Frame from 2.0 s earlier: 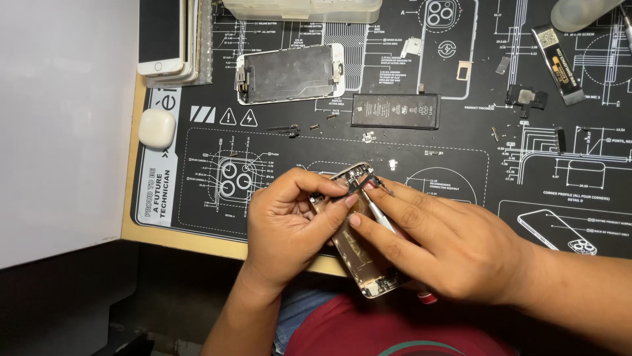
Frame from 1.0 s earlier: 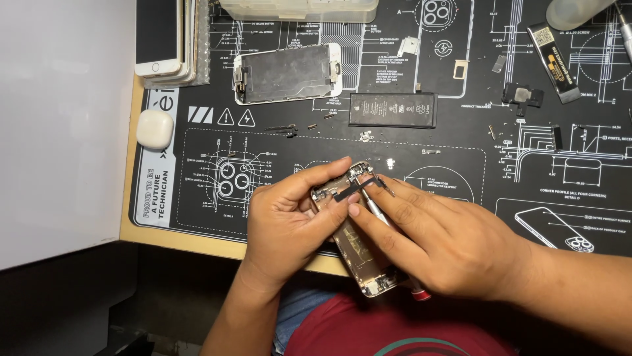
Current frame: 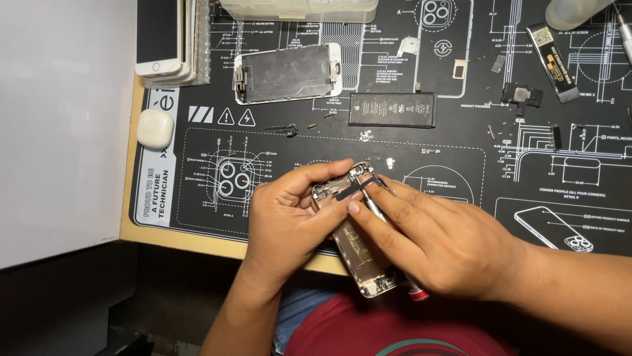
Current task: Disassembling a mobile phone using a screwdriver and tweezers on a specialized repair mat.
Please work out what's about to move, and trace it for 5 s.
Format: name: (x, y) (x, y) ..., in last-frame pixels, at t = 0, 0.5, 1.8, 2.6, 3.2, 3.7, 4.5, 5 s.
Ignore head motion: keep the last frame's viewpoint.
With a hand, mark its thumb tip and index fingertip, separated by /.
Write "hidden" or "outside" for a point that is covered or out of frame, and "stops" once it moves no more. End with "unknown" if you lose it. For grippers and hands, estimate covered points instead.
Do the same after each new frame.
silver screwdriver with red cap: (389, 233) (389, 233) (388, 232) (389, 233) (395, 235) (395, 235) (420, 235) (420, 235)
left hand: (354, 198)/(348, 165) (357, 197)/(350, 165) (358, 198)/(349, 168) (358, 199)/(349, 168) (357, 199)/(348, 168) (356, 201)/(348, 172) (354, 197)/(347, 166) (348, 197)/(332, 182)
right hand: (385, 235)/(355, 205) (386, 236)/(359, 205) (386, 241)/(355, 212) (387, 242)/(354, 212) (392, 243)/(361, 215) (393, 243)/(359, 214) (391, 227)/(369, 201) (399, 246)/(370, 209)

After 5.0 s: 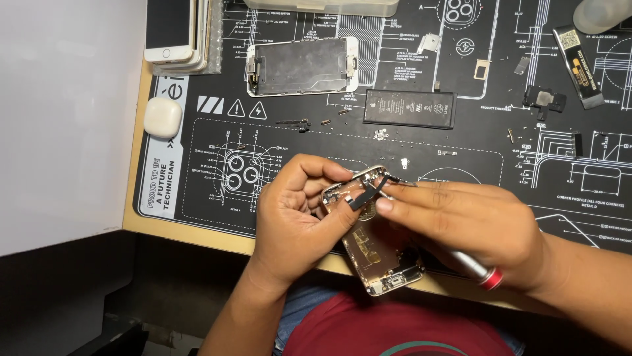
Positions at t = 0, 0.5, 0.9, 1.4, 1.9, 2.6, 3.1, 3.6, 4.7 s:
silver screwdriver with red cap: (437, 239) (449, 240) (437, 242) (410, 242) (405, 241) (410, 245) (406, 249) (405, 247) (397, 245)
right hand: (415, 249)/(385, 210) (404, 225)/(386, 208) (402, 269)/(385, 215) (408, 252)/(374, 224) (406, 258)/(375, 227) (413, 256)/(379, 224) (413, 265)/(375, 224) (409, 272)/(375, 224) (388, 257)/(359, 221)

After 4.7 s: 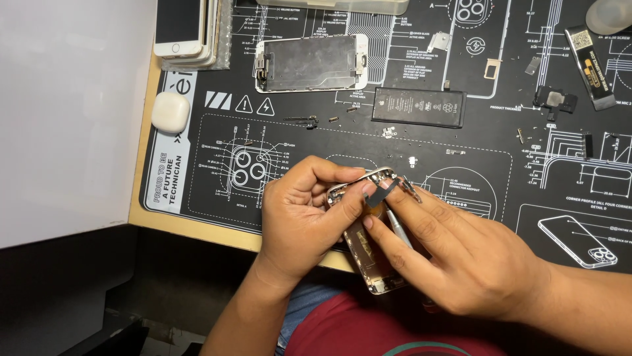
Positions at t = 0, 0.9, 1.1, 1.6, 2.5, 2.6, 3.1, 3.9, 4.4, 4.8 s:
metal phone back housing: (371, 235) (374, 238) (374, 237) (375, 238) (387, 253) (388, 247) (387, 251) (385, 260) (386, 265) (389, 268)
silver screwdriver with red cap: (405, 243) (408, 244) (410, 243) (416, 247) (478, 226) (481, 238) (477, 247) (468, 261) (472, 271) (474, 262)
black flex cable: (385, 191) (385, 197) (384, 197) (383, 194) (395, 218) (394, 209) (395, 203) (391, 210) (381, 217) (381, 221)
left hand: (366, 188)/(358, 179) (369, 195)/(360, 179) (369, 194)/(360, 178) (369, 196)/(360, 178) (373, 206)/(364, 191) (379, 203)/(370, 187) (372, 202)/(379, 187) (371, 216)/(369, 199) (372, 222)/(362, 208) (367, 216)/(365, 204)
right hand: (396, 254)/(367, 219) (401, 259)/(376, 224) (405, 269)/(376, 219) (416, 261)/(386, 221) (432, 213)/(402, 211) (425, 230)/(406, 257) (413, 237)/(402, 256) (405, 251)/(389, 253) (410, 259)/(380, 241) (407, 257)/(386, 256)

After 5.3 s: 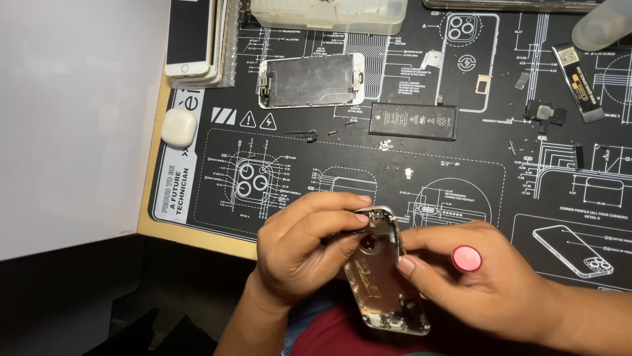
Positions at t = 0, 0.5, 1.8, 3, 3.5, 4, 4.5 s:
silver screwdriver with red cap: (461, 267) (457, 259) (490, 246) (482, 205) (484, 214) (481, 210) (479, 219)
black flex cable: (374, 227) (372, 218) (379, 212) (383, 212) (382, 209) (379, 207) (378, 205)
left hand: (362, 234)/(361, 219) (366, 219)/(367, 216) (368, 221)/(366, 213) (370, 220)/(367, 214) (370, 219)/(367, 213) stops
right hand: (402, 263)/(378, 258) (402, 262)/(376, 257) (463, 247)/(450, 239) (460, 210)/(453, 203) (460, 220)/(455, 208) (458, 216)/(453, 206) (454, 224)/(450, 212)

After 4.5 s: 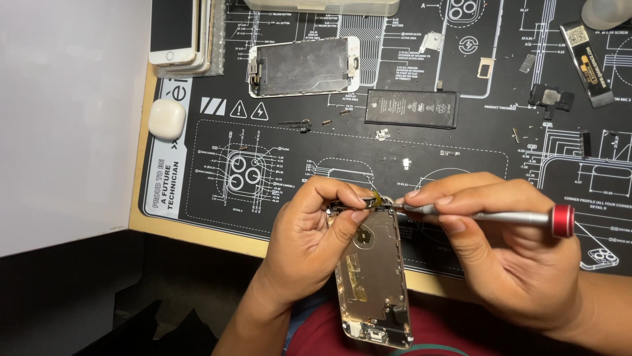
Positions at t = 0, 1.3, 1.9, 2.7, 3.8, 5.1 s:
silver screwdriver with red cap: (479, 215) (469, 231) (452, 255) (406, 276) (402, 270) (418, 261)
black flex cable: (373, 200) (368, 196) (362, 193) stops
left hand: (361, 211)/(358, 205) (359, 206)/(363, 190) (351, 206)/(351, 195) (350, 206)/(349, 195) (352, 204)/(352, 191) (348, 200)/(349, 193)
right hand: (452, 219)/(449, 207) (445, 236)/(432, 224) (418, 281)/(418, 246) (408, 283)/(388, 273) (406, 283)/(388, 263) (431, 271)/(394, 243)

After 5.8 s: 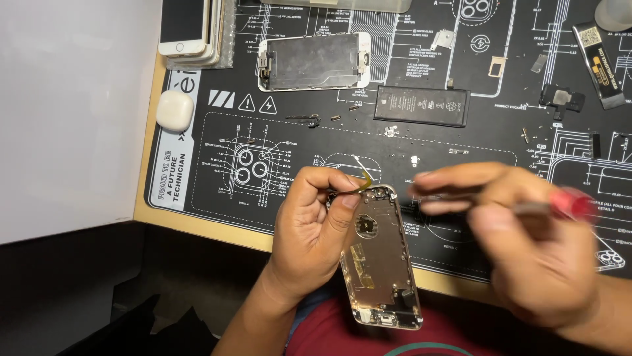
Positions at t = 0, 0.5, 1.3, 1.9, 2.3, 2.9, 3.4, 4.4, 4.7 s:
metal phone back housing: (376, 256) (387, 247) (391, 223) (395, 217) (416, 218) (429, 213) (422, 184) (413, 189) (421, 180)
silver screwdriver with red cap: (504, 208) (482, 213) (488, 194) (496, 185) (516, 160) (520, 149) (537, 138) (547, 128) (554, 127)
black flex cable: (363, 184) (360, 187) (224, 114) (218, 117) hidden hidden hidden hidden hidden
left hand: (351, 196)/(349, 186) (346, 195)/(346, 190) (200, 110)/(201, 96) (186, 127)/(198, 97) (266, 85)/(281, 67) (422, 101)/(437, 110) (378, 113)/(390, 111) (394, 139)/(415, 132) (386, 142)/(405, 143)
right hand: (484, 211)/(479, 232) (421, 231)/(483, 244) (430, 203)/(486, 220) (437, 196)/(490, 214) (449, 176)/(506, 191) (451, 168)/(511, 183) (508, 145)/(503, 168) (491, 145)/(533, 163) (503, 144)/(534, 163)

